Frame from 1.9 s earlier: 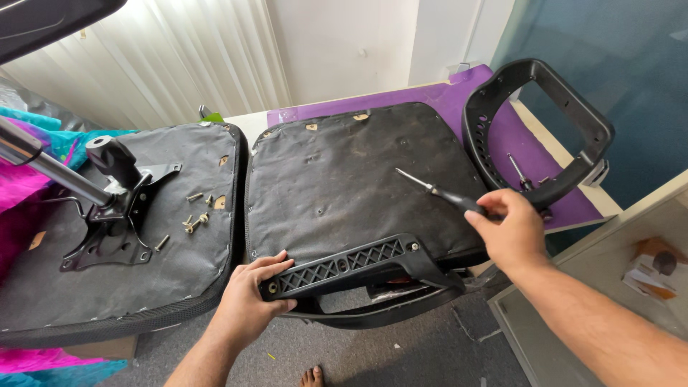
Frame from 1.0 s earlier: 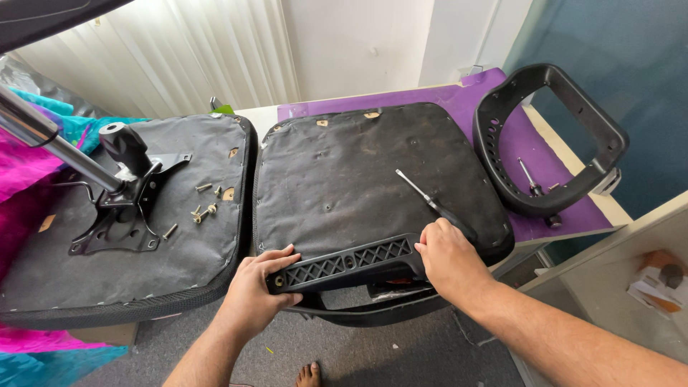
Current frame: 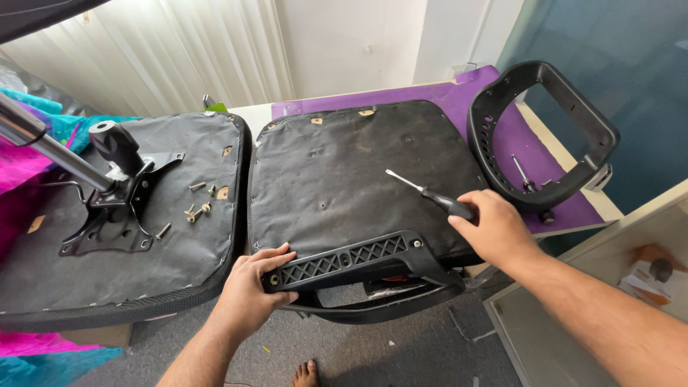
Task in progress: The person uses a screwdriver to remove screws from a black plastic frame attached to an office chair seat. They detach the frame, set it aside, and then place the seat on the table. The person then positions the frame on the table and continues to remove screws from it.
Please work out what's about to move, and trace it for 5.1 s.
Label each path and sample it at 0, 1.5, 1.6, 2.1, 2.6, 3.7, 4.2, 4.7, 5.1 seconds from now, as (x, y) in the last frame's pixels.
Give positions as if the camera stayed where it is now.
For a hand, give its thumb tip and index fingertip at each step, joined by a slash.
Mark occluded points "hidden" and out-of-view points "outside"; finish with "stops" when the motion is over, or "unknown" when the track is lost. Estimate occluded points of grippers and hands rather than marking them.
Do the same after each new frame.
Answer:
large black-handled screwdriver: (432, 196) (445, 213) (434, 219) (443, 213) (445, 209) (451, 201) (438, 214) (425, 216) (428, 215)
right hand: (454, 220)/(460, 207) (461, 208)/(447, 176) (453, 215)/(441, 186) (459, 201)/(447, 166) (462, 199)/(449, 160) (472, 180)/(461, 149) (441, 204)/(440, 174) (440, 209)/(425, 178) (441, 197)/(439, 170)

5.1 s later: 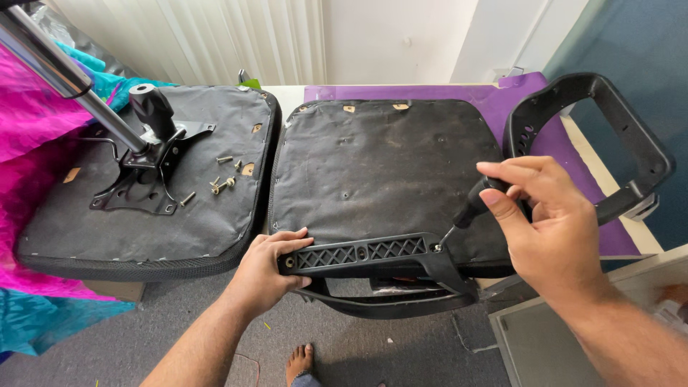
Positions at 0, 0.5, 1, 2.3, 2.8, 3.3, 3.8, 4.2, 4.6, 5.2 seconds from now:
large black-handled screwdriver: (467, 214) (471, 209) (462, 214) (475, 214) (474, 217) (460, 212) (456, 214) (461, 211) (466, 209) (440, 209)
silver screw: (437, 247) (439, 242) (433, 235) (426, 234) (427, 235) (422, 233) (422, 229) (422, 229) (424, 232) (418, 228)
right hand: (481, 197)/(484, 169) (497, 186)/(503, 167) (484, 207)/(485, 184) (501, 211)/(512, 180) (499, 215)/(505, 183) (478, 209)/(485, 172) (471, 213)/(480, 179) (491, 207)/(489, 175) (503, 197)/(492, 174) (460, 212)/(456, 182)

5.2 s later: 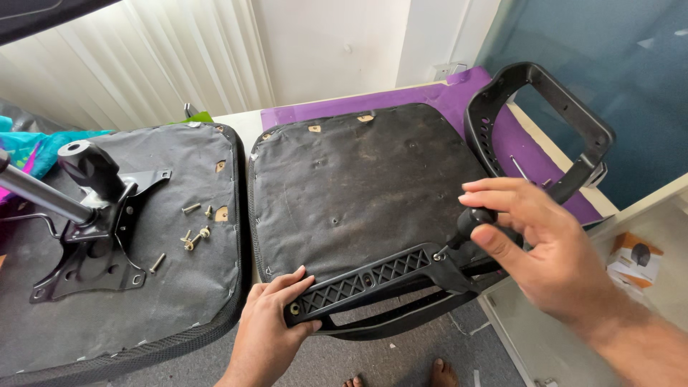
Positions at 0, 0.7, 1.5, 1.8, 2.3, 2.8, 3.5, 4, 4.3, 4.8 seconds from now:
large black-handled screwdriver: (460, 236) (470, 235) (484, 235) (474, 218) (485, 231) (490, 233) (488, 234) (485, 235) (478, 230) (512, 229)
right hand: (482, 236)/(470, 207) (498, 223)/(493, 197) (499, 213)/(530, 199) (487, 197)/(513, 188) (513, 203)/(537, 194) (516, 204)/(541, 196) (513, 207)/(535, 197) (509, 210)/(527, 199) (502, 215)/(517, 186) (546, 172)/(520, 175)

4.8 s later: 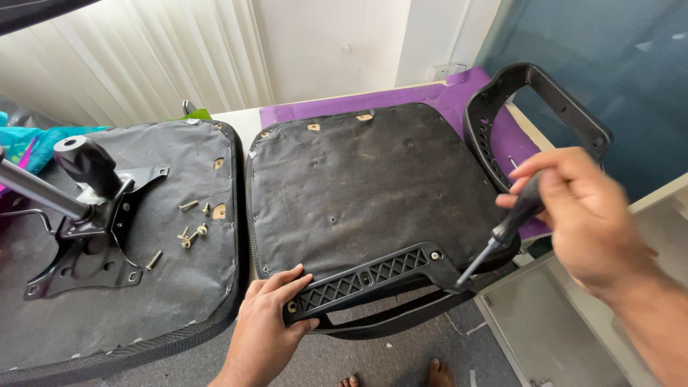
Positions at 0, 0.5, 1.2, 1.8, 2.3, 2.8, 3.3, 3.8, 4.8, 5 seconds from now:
large black-handled screwdriver: (509, 226) (507, 249) (505, 277) (472, 296) (436, 303) hidden hidden hidden (531, 214) (543, 178)
black plastic armrest frame: (380, 295) (379, 297) (381, 295) (373, 297) (363, 300) (363, 293) (370, 293) (367, 300) (386, 222) (385, 172)
silver screw: (435, 256) (431, 245) (425, 230) (388, 247) (324, 243) (149, 257) stops
left hand: (318, 326)/(311, 268) (314, 327)/(313, 267) (315, 327)/(313, 269) (357, 296)/(334, 247) (329, 249)/(326, 246) (174, 246)/(148, 222) (298, 338)/(274, 279) (266, 300)/(240, 235) (315, 223)/(310, 220) (302, 189)/(309, 190)
right hand: (543, 169)/(517, 173) (428, 259)/(445, 256) (436, 226)/(438, 232) (407, 240)/(400, 247) (368, 246)/(366, 252) (415, 286)/(411, 238) (416, 282)/(413, 246) (437, 270)/(431, 235) (451, 172)/(457, 187) (454, 134)/(461, 141)

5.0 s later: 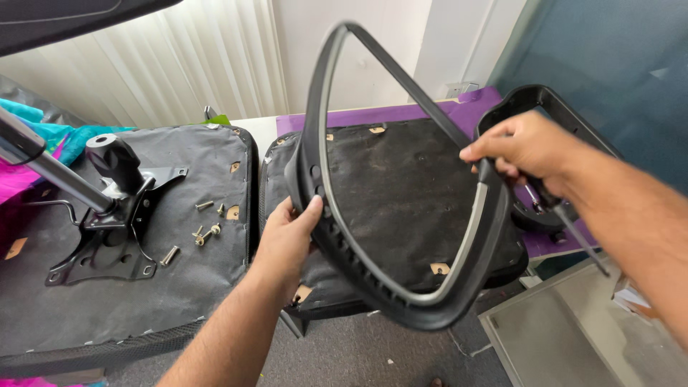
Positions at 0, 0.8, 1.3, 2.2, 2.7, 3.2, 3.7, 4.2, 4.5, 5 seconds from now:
large black-handled screwdriver: (553, 202) (516, 218) (496, 226) (204, 214) (173, 238) (170, 243) stops
black plastic armrest frame: (398, 188) (376, 215) (377, 213) (377, 216) (375, 214) (376, 215) (385, 213) stops
black plastic armrest frame: (548, 145) (548, 145) (548, 145) (548, 145) (548, 145) (548, 145) (548, 145) (548, 145) (548, 145) (559, 159)
left hand: (317, 199)/(324, 201) (277, 220)/(294, 228) (284, 227)/(265, 212) (190, 247)/(201, 261) (179, 275)/(163, 269) (270, 248)/(274, 263) (271, 272)/(277, 300) (309, 257)/(292, 279) (306, 262)/(294, 274) (309, 262)/(295, 272)
right hand: (466, 155)/(473, 162) (443, 253)/(451, 230) (499, 178)/(485, 163) (385, 245)/(391, 246) (391, 270)/(388, 255) (392, 276)/(388, 253) (407, 263)/(406, 251) (488, 225)/(493, 224) (547, 227)/(555, 240) (548, 219)/(531, 231)

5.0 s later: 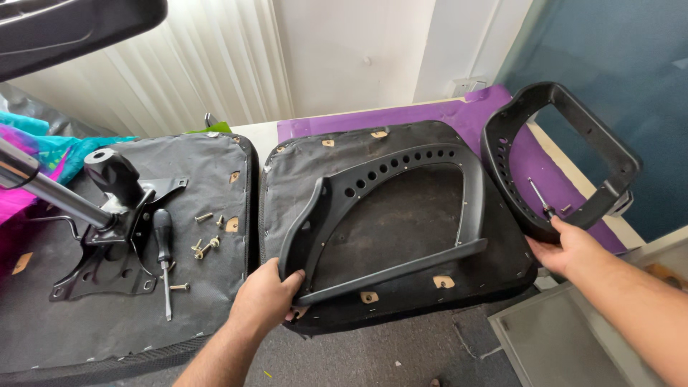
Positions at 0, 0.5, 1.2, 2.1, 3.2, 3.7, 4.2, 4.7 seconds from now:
black plastic armrest frame: (382, 221) (395, 216) (406, 214) (431, 202) stops
black plastic armrest frame: (560, 160) (593, 159) (618, 92) (414, 199) (412, 188) (406, 200) (410, 217) (420, 211)
left hand: (302, 271)/(289, 281) (299, 269)/(287, 278) (301, 268)/(290, 278) (270, 208)/(279, 217) (285, 217)/(268, 191) (306, 228)/(300, 223) (322, 234)/(309, 241) (329, 230)/(322, 241)
right hand: (554, 216)/(537, 227) (541, 217)/(531, 222) (581, 187)/(563, 191) (525, 208)/(518, 211) (486, 157)/(493, 128) (476, 176)/(475, 142) (486, 192)/(478, 151) (511, 182)/(491, 197)

